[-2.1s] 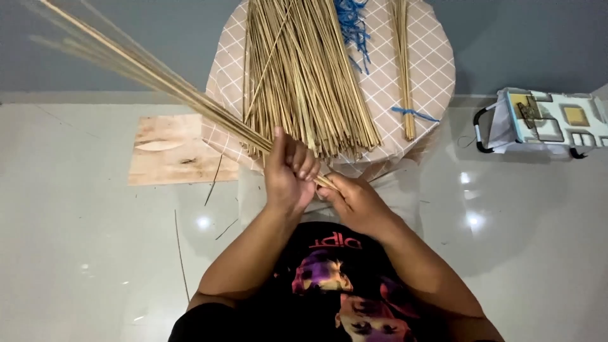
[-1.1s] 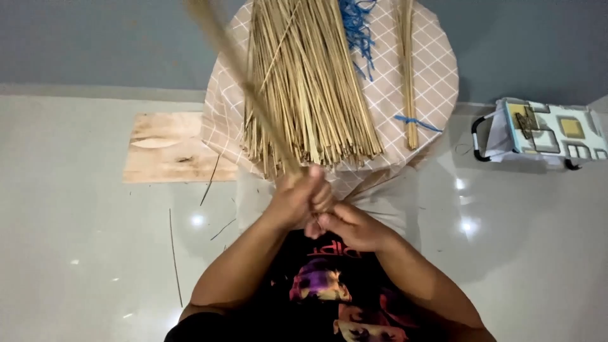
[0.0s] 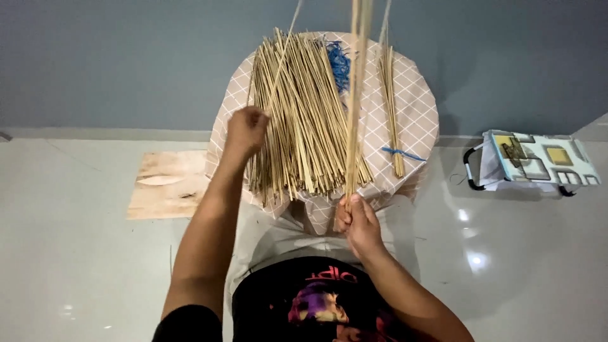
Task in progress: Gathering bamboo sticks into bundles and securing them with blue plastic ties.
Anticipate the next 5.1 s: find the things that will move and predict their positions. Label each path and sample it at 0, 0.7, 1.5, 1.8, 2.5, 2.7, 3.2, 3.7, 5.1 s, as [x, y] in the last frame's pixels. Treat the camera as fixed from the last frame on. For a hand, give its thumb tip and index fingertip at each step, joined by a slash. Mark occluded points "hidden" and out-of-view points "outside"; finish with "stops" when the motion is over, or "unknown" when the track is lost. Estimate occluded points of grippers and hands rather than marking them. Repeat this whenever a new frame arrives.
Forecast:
bundle of bamboo sticks: [355, 100] [356, 112] [256, 114] [255, 115] [183, 150] [185, 161] [245, 138] [246, 224] [313, 185]
single bamboo stick: [279, 68] [352, 110] hidden hidden hidden hidden hidden hidden hidden
left hand: [266, 121]/[269, 121] [338, 184]/[342, 181] [301, 165]/[310, 200] [309, 173]/[325, 187] [296, 180]/[301, 198] [296, 183]/[298, 209] [325, 210]/[321, 208] [330, 217]/[314, 213] [356, 165]/[359, 126]
right hand: [357, 194]/[341, 203] [353, 200]/[339, 214] [319, 225]/[317, 230] [327, 223]/[323, 238] [330, 221]/[326, 234] [328, 223]/[328, 233] [334, 238]/[327, 247] [353, 200]/[356, 196] [375, 172]/[368, 162]

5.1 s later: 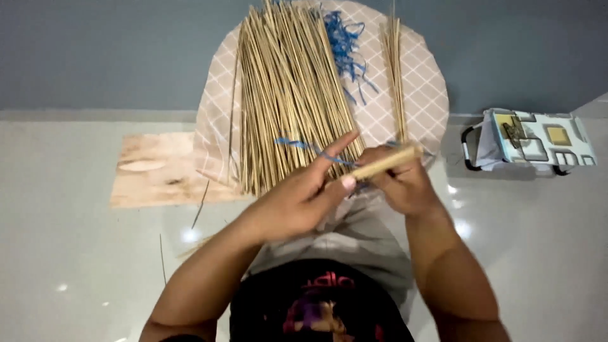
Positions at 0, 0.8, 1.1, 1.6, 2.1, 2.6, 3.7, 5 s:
bundle of bamboo sticks: [299, 200] [292, 236] [224, 231] [224, 262] [202, 160] [284, 135] [329, 148] [338, 174]
blue plastic tie: [323, 155] [402, 252] [340, 227] [334, 221] [370, 265] hidden [354, 194] [346, 221]
left hand: [350, 180]/[354, 129] [383, 267]/[396, 245] [332, 230]/[341, 211] [330, 224]/[332, 201] [356, 262]/[361, 240] [372, 260]/[390, 243] [347, 202]/[348, 199] [344, 214]/[330, 200]
right hand: [371, 175]/[363, 163] [410, 210]/[403, 215] [352, 248]/[343, 244] [347, 231]/[340, 219] [348, 266]/[343, 248] [365, 254]/[359, 249] [361, 202]/[367, 185] [351, 214]/[347, 215]

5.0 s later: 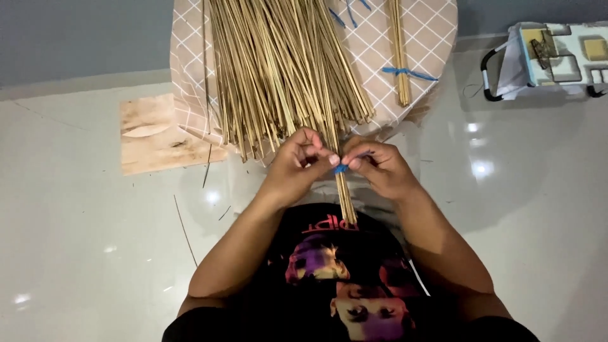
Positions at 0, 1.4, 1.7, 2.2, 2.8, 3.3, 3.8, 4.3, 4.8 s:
bundle of bamboo sticks: [329, 119] [331, 113] [381, 84] [378, 119] [512, 11] outside [414, 22] stops
blue plastic tie: [341, 168] [348, 162] [415, 139] [398, 183] hidden hidden [424, 74] [414, 80] [414, 80]
left hand: [338, 160]/[322, 147] [318, 162]/[322, 160] [311, 162]/[314, 161] [333, 175]/[331, 182] [336, 191]/[336, 192] [334, 191]/[333, 191] [337, 191]/[336, 192] [226, 113]/[229, 109] [236, 110]/[224, 112]
right hand: [347, 160]/[343, 163] [377, 162]/[376, 163] [438, 144]/[434, 146] [402, 195]/[402, 140] [410, 62]/[425, 49] [405, 57]/[399, 51] [423, 78]/[430, 58] [456, 87]/[466, 73] [399, 154]/[395, 147]

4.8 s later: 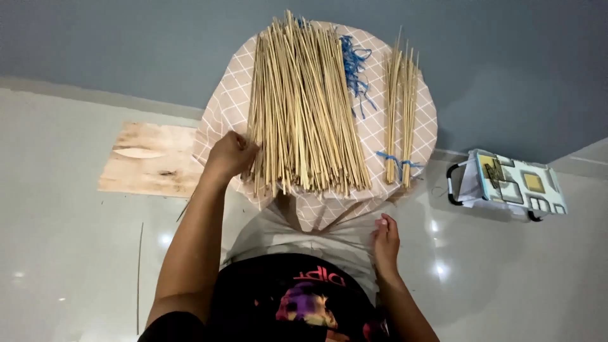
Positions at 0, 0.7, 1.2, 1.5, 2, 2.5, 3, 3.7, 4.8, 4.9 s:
bundle of bamboo sticks: hidden [244, 119] [237, 112] [238, 111] [242, 114] [235, 106] [237, 85] [269, 57] [440, 179] [450, 135]
left hand: [257, 151]/[243, 151] [245, 149]/[241, 160] [242, 148]/[236, 156] [237, 148]/[233, 155] [244, 153]/[240, 165] [238, 149]/[233, 159] [236, 125]/[231, 133] [237, 89]/[236, 85] [350, 231]/[357, 223] [349, 227]/[357, 227]
right hand: [385, 221]/[381, 215] [384, 220]/[379, 214] [383, 221]/[379, 215] [385, 221]/[380, 215] [384, 221]/[380, 215] [384, 221]/[380, 215] [383, 221]/[379, 216] [382, 220]/[379, 215] [371, 207]/[362, 181] [366, 195]/[354, 196]

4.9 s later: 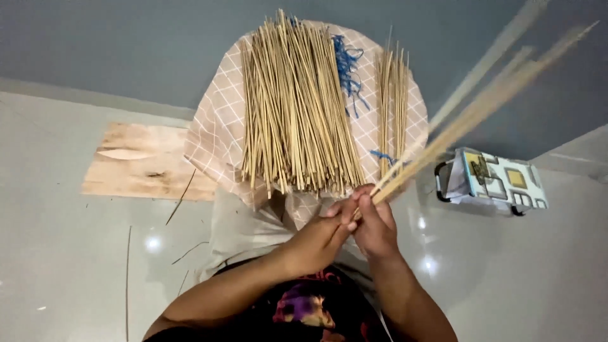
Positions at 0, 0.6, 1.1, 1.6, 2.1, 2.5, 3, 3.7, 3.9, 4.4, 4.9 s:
bundle of bamboo sticks: [447, 138] [319, 156] [302, 142] [308, 138] [324, 133] [327, 125] [356, 147] [355, 157] [388, 155] [418, 160] [414, 166]
left hand: [350, 229]/[357, 228] [329, 232]/[339, 222] [317, 214]/[327, 214] [324, 216]/[319, 226] [333, 209]/[334, 215] [325, 202]/[331, 208] [330, 215]/[335, 221] [322, 208]/[332, 219] [330, 206]/[335, 228] [323, 213]/[333, 220] [331, 218]/[344, 220]
right hand: [366, 197]/[354, 198] [327, 228]/[314, 231] [328, 223]/[312, 223] [327, 227]/[319, 218] [331, 224]/[324, 217] [339, 218]/[331, 213] [336, 218]/[330, 206] [363, 204]/[356, 202] [351, 202]/[345, 196] [365, 202]/[358, 200] [359, 201]/[351, 200]

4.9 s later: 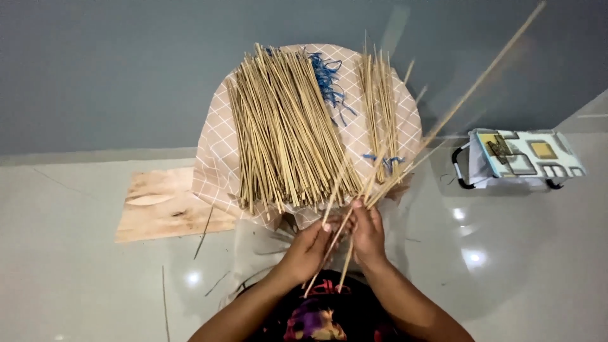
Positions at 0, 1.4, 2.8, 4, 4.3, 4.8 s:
bundle of bamboo sticks: [404, 161] [413, 72] [471, 141] [431, 137] [429, 140] [428, 75]
single bamboo stick: hidden hidden [215, 132] [319, 113] hidden hidden
left hand: [329, 226]/[344, 226] [254, 178]/[255, 186] [227, 153]/[228, 160] [308, 194]/[320, 204] [325, 214]/[323, 209] [240, 144]/[235, 159]
right hand: [358, 205]/[351, 205] [380, 104]/[369, 133] [433, 144]/[417, 173] [362, 165]/[348, 172] [381, 162]/[363, 181] [397, 100]/[383, 111]

